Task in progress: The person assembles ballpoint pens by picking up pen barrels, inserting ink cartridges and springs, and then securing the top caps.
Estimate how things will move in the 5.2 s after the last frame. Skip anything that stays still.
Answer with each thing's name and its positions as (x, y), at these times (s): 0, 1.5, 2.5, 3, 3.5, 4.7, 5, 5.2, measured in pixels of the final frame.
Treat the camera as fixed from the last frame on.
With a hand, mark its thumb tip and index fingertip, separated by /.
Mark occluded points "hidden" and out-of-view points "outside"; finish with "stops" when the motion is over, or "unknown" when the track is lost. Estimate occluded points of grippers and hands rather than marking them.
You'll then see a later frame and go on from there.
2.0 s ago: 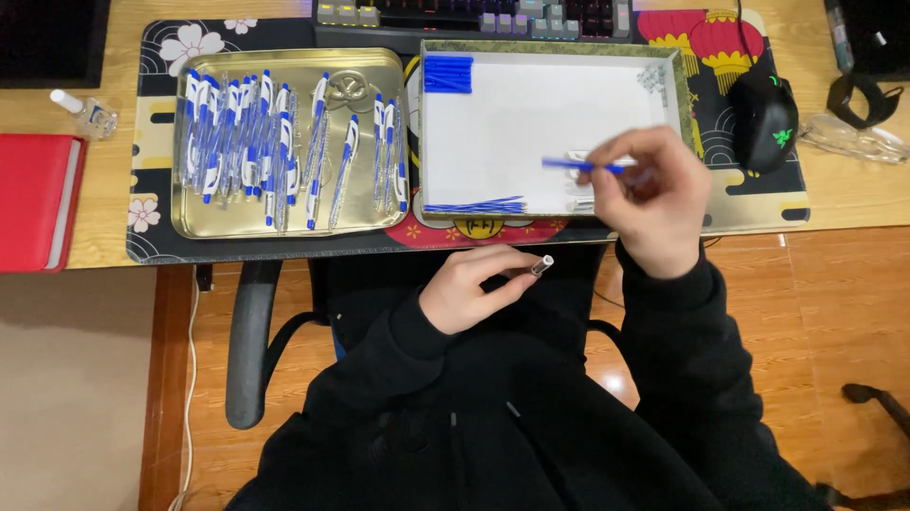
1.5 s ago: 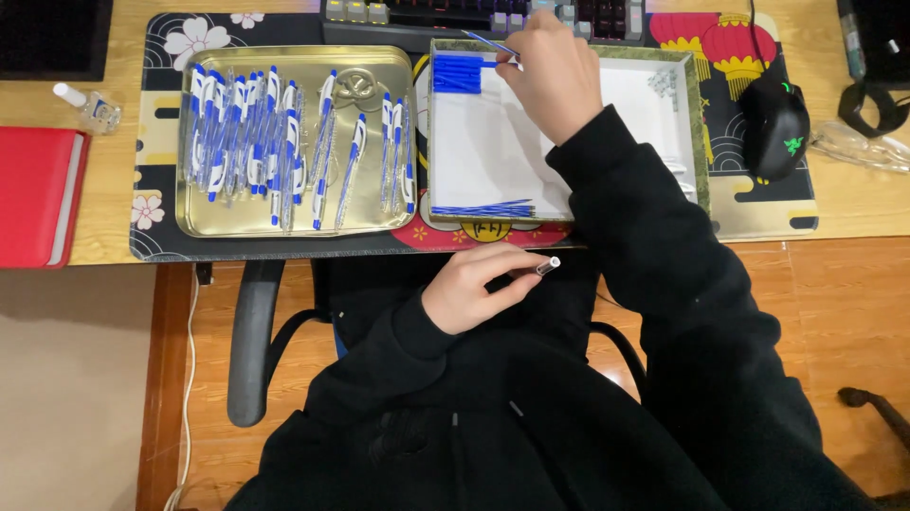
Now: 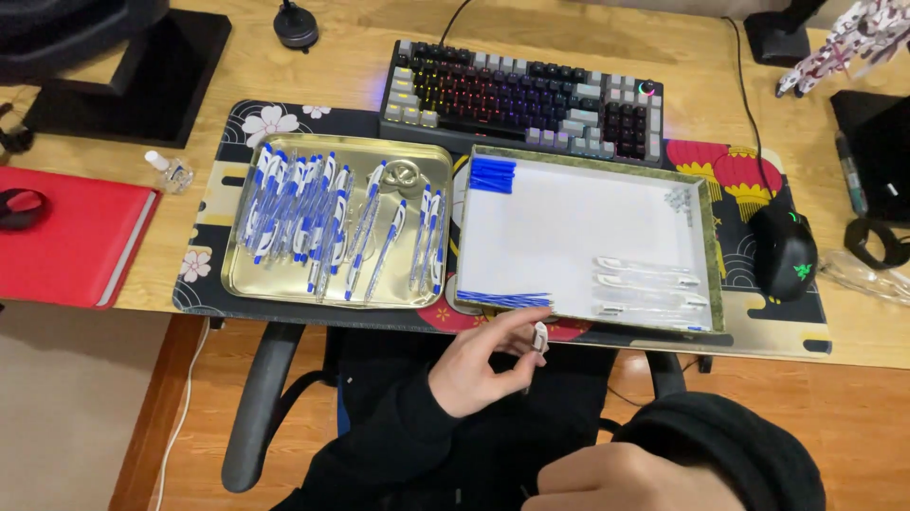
thin blue ink refill: hidden (779, 222) (763, 150) (709, 159) (719, 152) (708, 210) (641, 250) (611, 257)
clear pen barrel with white clip: (537, 345) (786, 217) (754, 173) (687, 172) (695, 168) (608, 303) (602, 299) (586, 303)
thin blue ink refill: hidden (571, 308) (541, 293) (530, 284) (532, 283) (541, 289) stops
left hand: (532, 353)/(546, 310) (523, 328)/(531, 321) (499, 295)/(496, 283) (490, 289)/(486, 282) (488, 295)/(488, 287) (552, 315)/(556, 296) (566, 329)/(572, 319) (570, 336)/(577, 324)
right hand: (548, 451)/(533, 450) (778, 220)/(735, 218) (726, 170)/(753, 216) (690, 180)/(704, 194) (698, 179)/(720, 200) (683, 262)/(659, 249) (619, 294)/(616, 284) (594, 314)/(589, 299)

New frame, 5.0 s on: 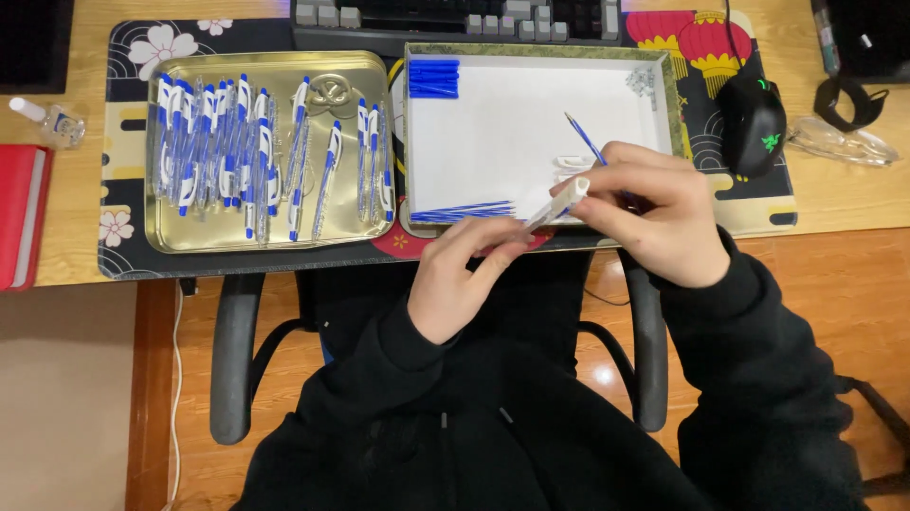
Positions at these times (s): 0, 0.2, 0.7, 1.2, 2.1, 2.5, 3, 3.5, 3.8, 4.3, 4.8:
thin blue ink refill: (590, 145) (556, 157) (636, 68) (585, 128) (593, 142) (619, 165) (594, 241) (600, 238) (559, 290) (550, 308) (541, 274)
clear pen barrel with white clip: (555, 207) (537, 215) (611, 124) (597, 164) (604, 168) stops
clear pen barrel with white clip: (361, 156) (361, 156) (361, 156) (361, 156) (332, 148) (324, 144) (347, 163) (362, 179) (485, 270) (488, 265) (492, 290)
blue pen plunger cap: hidden hidden hidden hidden hidden hidden hidden (371, 123) (477, 228) (449, 224) (491, 292)
left hand: (519, 245)/(526, 235) (525, 253)/(531, 239) (463, 230)/(461, 198) (415, 208)/(415, 184) (362, 169)/(361, 161) (346, 167)/(326, 155) (350, 175)/(337, 168) (366, 220)/(354, 186) (488, 278)/(489, 246) (482, 260)/(474, 240) (502, 297)/(493, 274)
right hand: (571, 198)/(566, 188) (544, 224)/(538, 208) (619, 135)/(626, 125) (590, 168)/(598, 164) (596, 176)/(583, 183) (619, 200)/(586, 193) (592, 248)/(564, 229) (589, 233)/(557, 232) (535, 278)/(520, 264) (515, 284)/(496, 273) (532, 269)/(510, 274)

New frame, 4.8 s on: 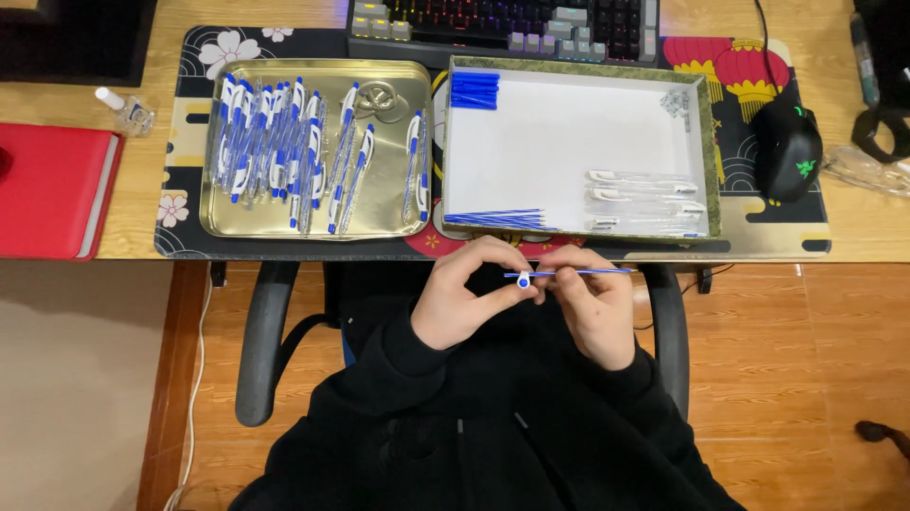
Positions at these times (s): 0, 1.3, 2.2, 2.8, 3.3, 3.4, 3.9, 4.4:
thin blue ink refill: (572, 271) (616, 285) (560, 82) (474, 52) (535, 100) (535, 144) (615, 210) (757, 121)
clear pen barrel with white clip: (525, 281) (541, 281) (553, 288) (541, 281) (511, 274) (512, 281) (542, 214) (684, 129)
blue pen plunger cap: (523, 282) (571, 275) (525, 91) (468, 74) stops
left hand: (533, 290)/(526, 266) (542, 294)/(546, 268) (544, 297)/(554, 282) (530, 290)/(543, 276) (514, 271)/(531, 232) (509, 264)/(519, 229) (472, 221)/(476, 205) (500, 234)/(508, 221)
right hand: (564, 266)/(541, 270) (568, 271)/(563, 263) (538, 105)/(537, 93) (467, 82)/(478, 72) (513, 114)/(508, 112) (512, 157)/(500, 149) (563, 229)/(554, 204) (680, 127)/(665, 131)

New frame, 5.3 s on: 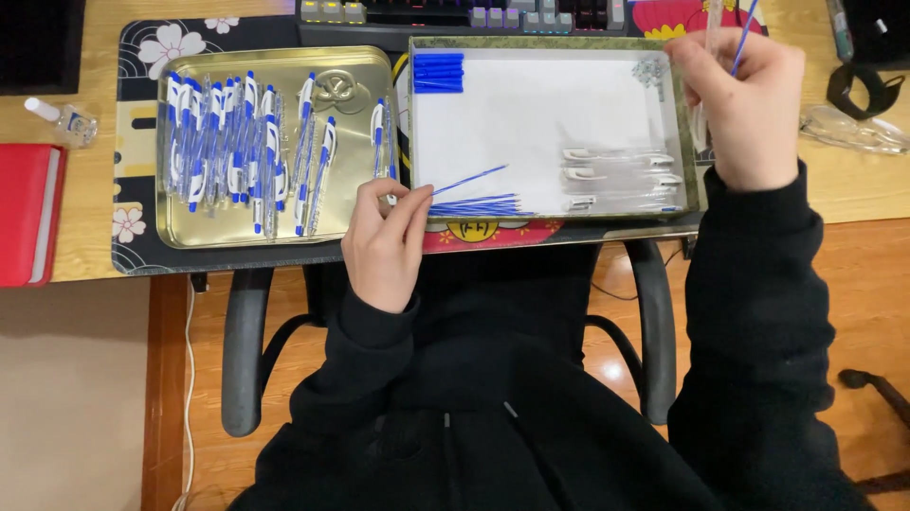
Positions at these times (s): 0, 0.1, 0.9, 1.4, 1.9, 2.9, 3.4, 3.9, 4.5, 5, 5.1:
thin blue ink refill: (744, 38) (725, 38) (678, 30) (625, 84) (678, 56) (631, 129) (639, 135) (657, 122) (689, 157) (652, 204) (645, 214)
clear pen barrel with white clip: (707, 71) (702, 67) (669, 29) (633, 72) (688, 44) (610, 152) (615, 155) stops
clear pen barrel with white clip: (378, 145) (378, 145) (378, 145) (378, 145) (378, 145) (378, 145) (378, 145) (374, 146) (407, 166) (532, 265) (528, 268)
blue pen plunger cap: hidden hidden hidden hidden hidden hidden hidden (385, 102) (444, 127) (574, 259) (562, 262)
left hand: (425, 198)/(428, 185) (431, 199)/(434, 187) (453, 211)/(449, 200) (453, 211)/(452, 200) (450, 210)/(450, 199) (451, 212)/(450, 210) (403, 191)/(396, 171) (378, 184)/(373, 178) (397, 207)/(397, 169) (508, 261)/(526, 246) (515, 272)/(530, 262)
right hand: (673, 46)/(670, 69) (672, 44)/(686, 83) (661, 41)/(691, 71) (626, 92)/(651, 95) (675, 67)/(694, 84) (624, 159)/(624, 152) (629, 162)/(625, 159) (635, 145)/(630, 126) (641, 164)/(625, 170) (554, 260)/(544, 248) (542, 268)/(531, 255)

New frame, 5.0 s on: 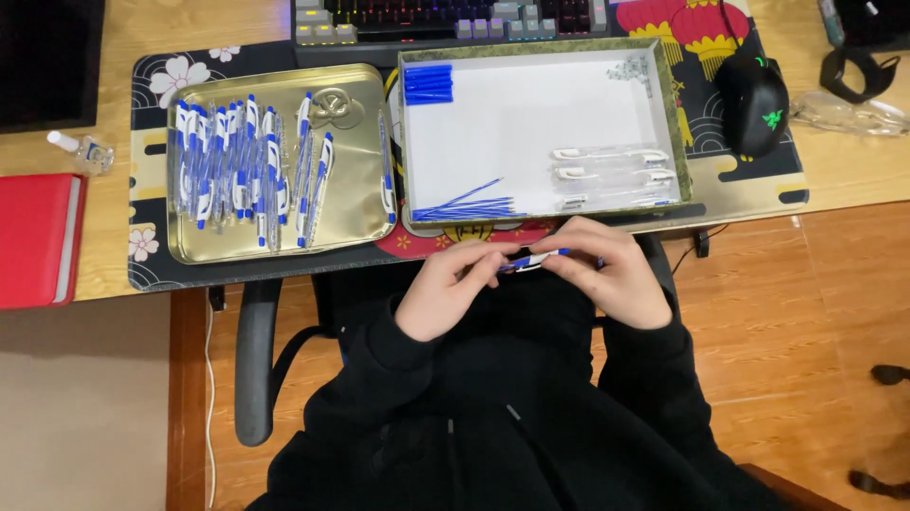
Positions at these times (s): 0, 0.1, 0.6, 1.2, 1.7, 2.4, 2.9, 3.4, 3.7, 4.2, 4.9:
thin blue ink refill: (632, 194) (625, 204) (590, 253) (555, 276) (544, 250) (547, 241) (612, 243) (514, 81) (424, 39) (466, 21) (521, 216)
clear pen barrel with white clip: (526, 263) (522, 266) (500, 260) (484, 242) (494, 260) (501, 253) (517, 261) (508, 256) (502, 256) (470, 257) (467, 218)
blue pen plunger cap: (562, 253) (550, 256) (475, 218) (460, 226) (491, 257) (511, 245) (542, 235) (461, 96) (417, 68) stops
left hand: (498, 258)/(516, 244) (506, 269)/(521, 259) (492, 248)/(495, 232) (489, 248)/(481, 227) (503, 269)/(498, 247) (501, 267)/(499, 242) (509, 274)/(514, 260) (498, 270)/(508, 256) (492, 270)/(504, 254) (471, 261)/(478, 228) (411, 214)/(414, 200)
right hand: (541, 255)/(532, 243) (529, 263)/(518, 250) (572, 240)/(534, 235) (512, 254)/(492, 246) (522, 246)/(504, 255) (510, 246)/(503, 234) (557, 220)/(540, 220) (475, 108)/(477, 89) (436, 64)/(440, 62) (453, 43)/(457, 45) (504, 230)/(484, 207)

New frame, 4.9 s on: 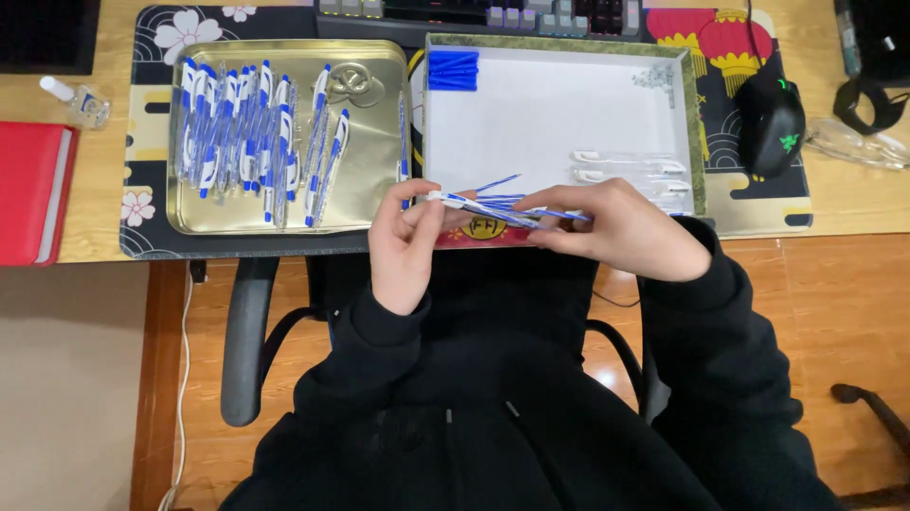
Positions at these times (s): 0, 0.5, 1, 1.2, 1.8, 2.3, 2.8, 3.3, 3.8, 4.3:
thin blue ink refill: (555, 214) (642, 119) (768, 51) (668, 114) (642, 168) (658, 147) (676, 50) (665, 55) (673, 57) (656, 62)
clear pen barrel with white clip: (498, 212) (560, 143) (698, 70) (647, 135) (631, 204) stops
thin blue ink refill: hidden (516, 190) (510, 170) (507, 165) (500, 156) (519, 176) (480, 181) (484, 190) (499, 188) (505, 201)
small metal spring: hidden hidden (549, 137) (543, 131) (539, 122) (576, 158) hidden hidden hidden hidden
left hand: (441, 203)/(444, 188) (483, 226)/(491, 218) (462, 213)/(471, 207) (458, 209)/(467, 203) (451, 205)/(458, 198) (455, 205)/(456, 194) (429, 185)/(434, 176) (433, 188)/(442, 177) (511, 219)/(486, 174) (493, 220)/(483, 210)
right hand: (536, 228)/(517, 202) (566, 138)/(561, 130) (708, 49)/(687, 61) (641, 135)/(634, 113) (626, 202)/(624, 188) (596, 157)/(588, 147) (687, 58)/(703, 61) (674, 62)/(694, 53) (674, 70)/(691, 62) (653, 66)/(660, 66)

